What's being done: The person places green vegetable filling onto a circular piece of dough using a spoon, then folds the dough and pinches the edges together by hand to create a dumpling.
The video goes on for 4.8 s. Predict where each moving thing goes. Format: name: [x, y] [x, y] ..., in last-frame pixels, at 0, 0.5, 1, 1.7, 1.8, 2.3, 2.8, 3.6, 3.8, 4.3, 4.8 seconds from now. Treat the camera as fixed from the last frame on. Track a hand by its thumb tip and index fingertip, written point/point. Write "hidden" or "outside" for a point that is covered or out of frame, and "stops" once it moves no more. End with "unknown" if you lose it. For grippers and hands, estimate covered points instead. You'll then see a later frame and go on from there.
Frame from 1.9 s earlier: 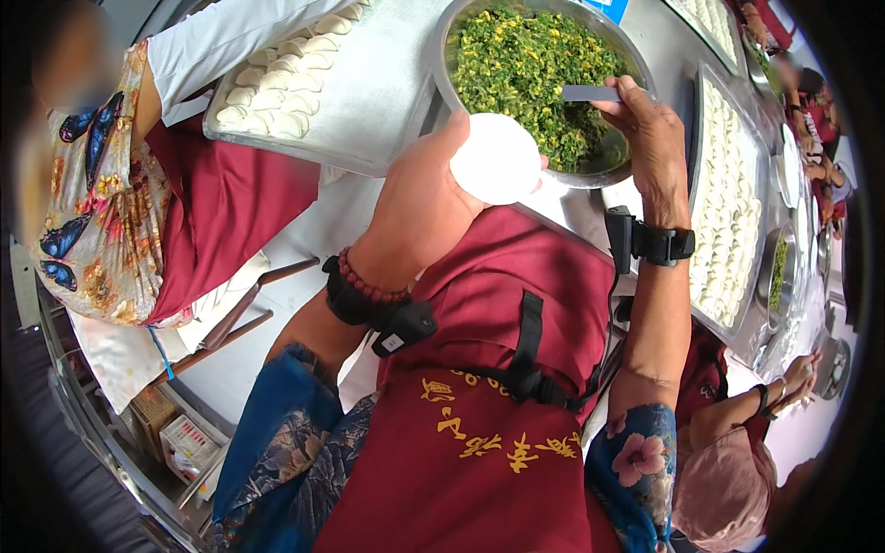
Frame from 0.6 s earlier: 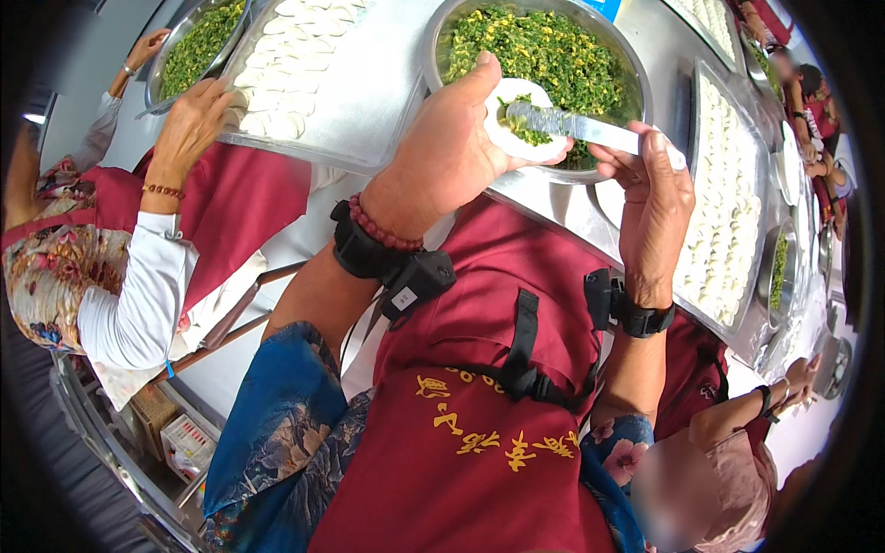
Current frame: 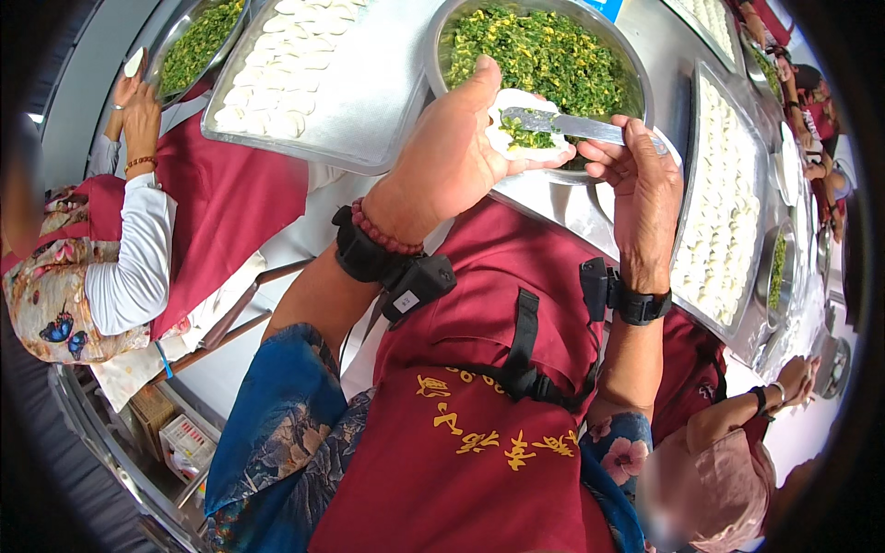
flat metal filling spoon: [581, 127] [594, 158] [590, 177] stops
round white dumpling wrapper: [527, 126] [498, 146] [529, 219] [602, 237] [600, 244] [598, 258] [582, 253] [576, 243] [582, 244] [577, 246] [573, 252]
left hand: [487, 61]/[540, 83] [478, 99]/[507, 106] [489, 149]/[546, 188] [579, 166]/[622, 204] [584, 175]/[622, 209] [605, 214]/[633, 232] [604, 270]/[612, 251] [579, 249]/[596, 217] [583, 254]/[601, 228] [582, 260]/[598, 231] [586, 268]/[598, 217]
right hand: [645, 124]/[617, 119] [609, 163]/[604, 153] [571, 206]/[598, 162] [611, 289]/[644, 256] [604, 292]/[635, 260] [601, 275]/[609, 262] [605, 249]/[601, 237] [607, 251]/[602, 235] [614, 253]/[614, 243] [601, 255]/[613, 239] [599, 262]/[605, 240]

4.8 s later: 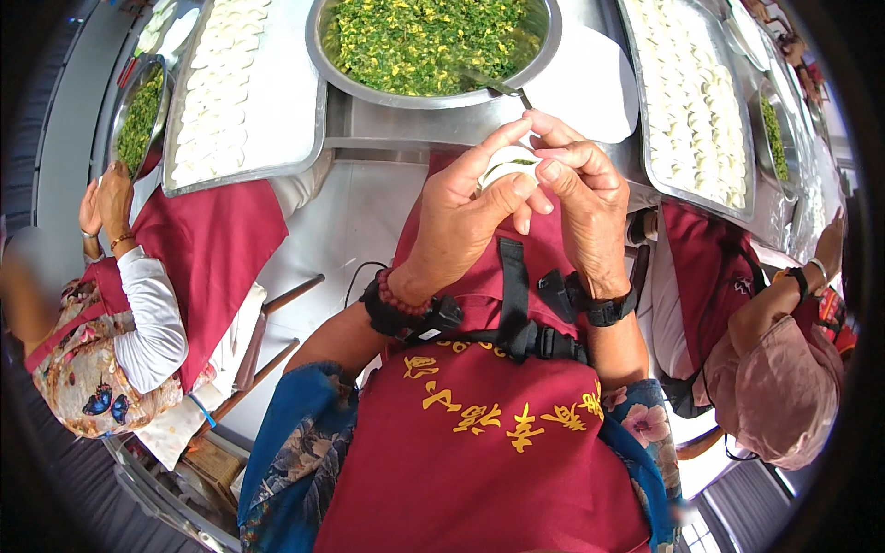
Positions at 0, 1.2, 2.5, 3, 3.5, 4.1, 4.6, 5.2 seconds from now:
round white dumpling wrapper: [509, 167] [512, 188] [502, 186] [500, 191] [504, 190] [487, 175] [505, 191] [502, 172]
left hand: [526, 179]/[524, 123] [473, 138]/[540, 153] [482, 181]/[527, 160] [491, 179]/[525, 164] [494, 186]/[526, 179] [466, 140]/[518, 154] [497, 169]/[527, 167] [468, 143]/[515, 149]
right hand: [543, 168]/[540, 143] [535, 190]/[536, 177] [519, 195]/[523, 182] [513, 202]/[519, 177] [503, 198]/[505, 167] [504, 188]/[509, 169] [509, 185]/[517, 156] [506, 180]/[510, 169]

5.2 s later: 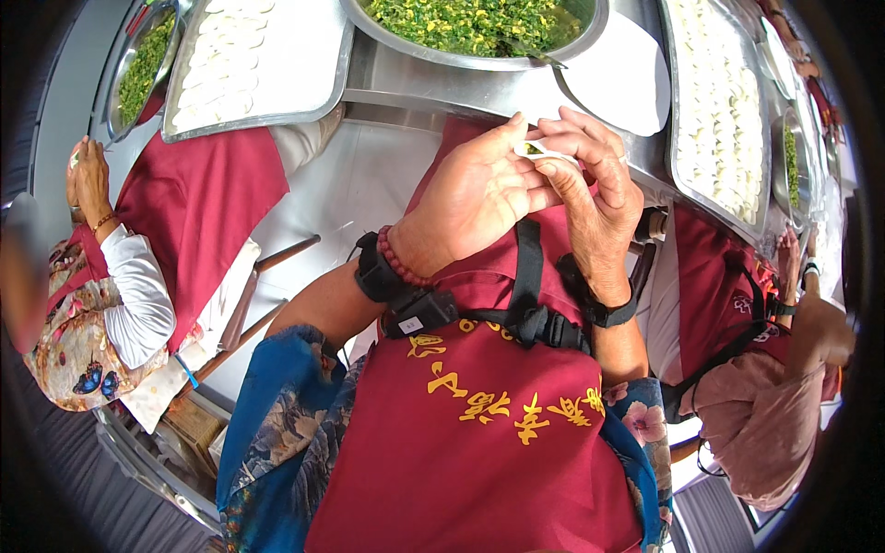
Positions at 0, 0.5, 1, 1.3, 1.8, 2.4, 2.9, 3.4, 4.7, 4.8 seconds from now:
left hand: [510, 116]/[557, 131] [531, 126]/[571, 143] [530, 126]/[568, 136] [536, 136]/[572, 148] [514, 106]/[569, 134] [502, 100]/[567, 133] [486, 93]/[567, 131] [483, 93]/[560, 130] [519, 120]/[558, 122] [521, 120]/[557, 121]
right hand: [544, 161]/[552, 151] [542, 165]/[549, 145] [551, 164]/[554, 145] [542, 168]/[556, 127] [542, 164]/[537, 151] [535, 171]/[526, 155] [542, 165]/[534, 145] [548, 159]/[539, 139] [547, 161]/[553, 114] [548, 164]/[554, 121]

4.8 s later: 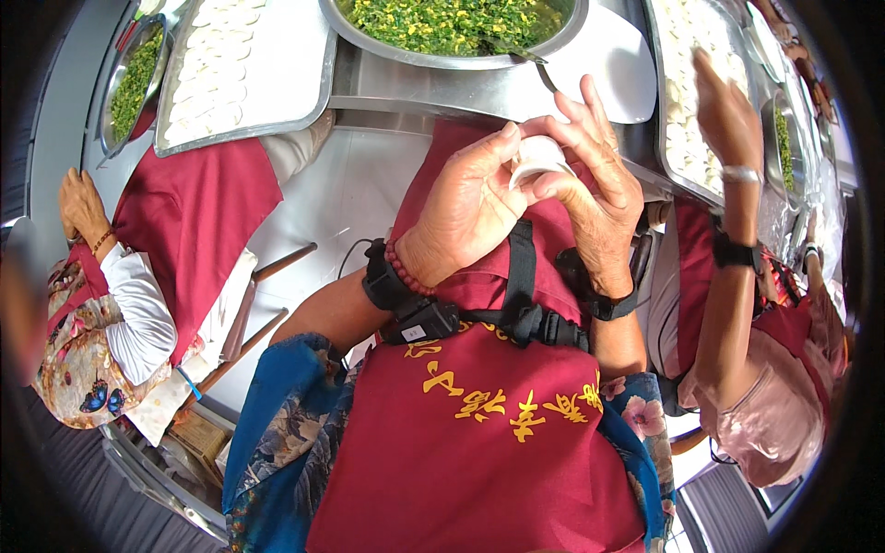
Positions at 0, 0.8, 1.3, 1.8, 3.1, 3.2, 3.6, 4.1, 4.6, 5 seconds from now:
round white dumpling wrapper: [539, 162] hidden hidden [550, 162] [709, 37] [709, 37] [715, 36] hidden hidden hidden
round white dumpling wrapper: hidden hidden hidden hidden [592, 84] [592, 84] [592, 84] [592, 84] [595, 85] [628, 53]
left hand: [510, 125]/[547, 125] [485, 112]/[536, 129] [483, 111]/[542, 141] [514, 88]/[568, 130] [485, 147]/[484, 161] [486, 148]/[483, 162] [489, 130]/[504, 129] [532, 88]/[536, 93] stops
right hand: [538, 169]/[542, 125] [512, 187]/[507, 182] [510, 204]/[508, 192] [583, 156]/[573, 149] [712, 38]/[708, 35] [711, 38]/[707, 36] [729, 37]/[724, 30] [609, 65]/[611, 57] [602, 69]/[605, 67] [653, 57]/[637, 56]

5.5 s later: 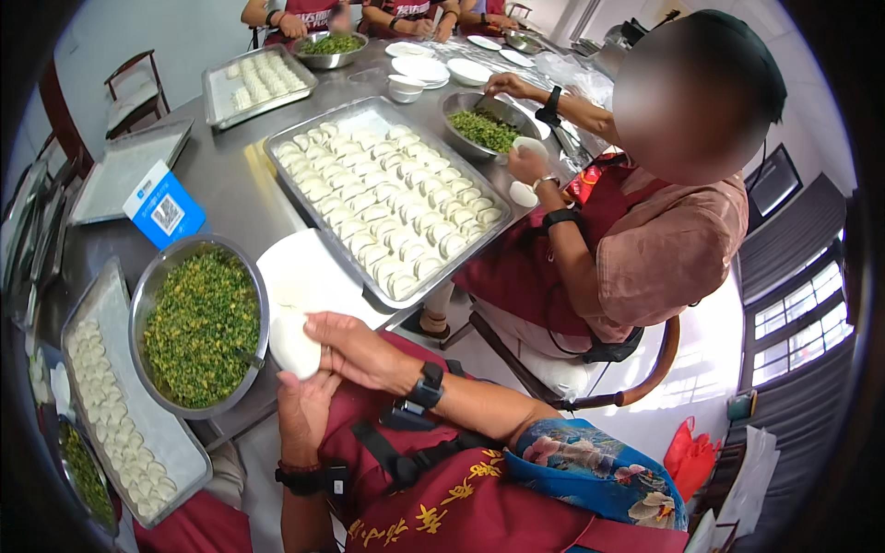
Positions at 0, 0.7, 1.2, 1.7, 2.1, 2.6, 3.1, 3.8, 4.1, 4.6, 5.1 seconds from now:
flat metal filling spoon: [253, 361] [253, 361] [253, 361] [253, 361] [253, 361] [242, 361] [215, 329] [211, 312] [212, 318] [225, 402] [221, 403]
round white dumpling wrapper: [295, 343] [296, 388] [301, 402] [291, 422] [283, 442] [257, 442] [241, 439] [214, 411] [201, 389] stops
left hand: [279, 372]/[310, 342] [279, 385]/[286, 362] [286, 395]/[295, 374] [279, 421]/[278, 395] [252, 444]/[270, 421] [220, 447]/[241, 419] [203, 448]/[221, 417] [178, 418]/[198, 387] [161, 393]/[179, 359] stops
right hand: [309, 323]/[294, 323] [311, 376]/[319, 368] [311, 375]/[325, 368] [298, 406]/[305, 398] [311, 358]/[310, 328] [248, 360]/[246, 346] [205, 307]/[215, 315] [212, 278]/[212, 296] [216, 281]/[215, 298] [272, 427]/[241, 412] [271, 427]/[243, 408]

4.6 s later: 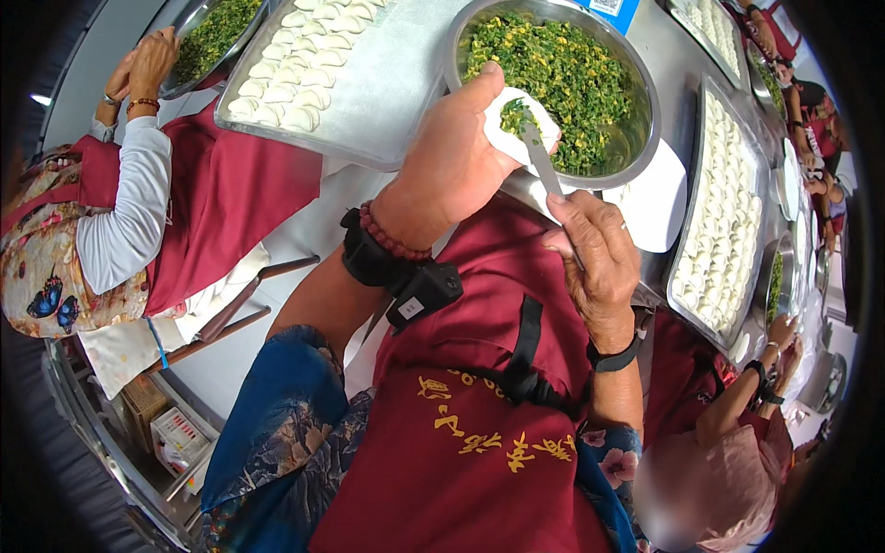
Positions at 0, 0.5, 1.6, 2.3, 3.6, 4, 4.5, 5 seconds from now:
flat metal filling spoon: [543, 166] [543, 163] [603, 184] stops
round white dumpling wrapper: [520, 124] [520, 130] [566, 238] [584, 261] [575, 258] [577, 264] [573, 270] [573, 282]
left hand: [481, 67]/[535, 70] [476, 68]/[537, 72] [529, 167]/[591, 193] [602, 293]/[610, 246] [587, 268]/[604, 243] [590, 273]/[607, 248] [589, 288]/[605, 238] [584, 295]/[607, 251]
right hand: [541, 236]/[556, 197] [549, 237]/[568, 200] [590, 272]/[616, 246] [599, 272]/[606, 261] [616, 263]/[612, 248] [601, 272]/[614, 255] [602, 279]/[604, 259] [590, 287]/[602, 265]

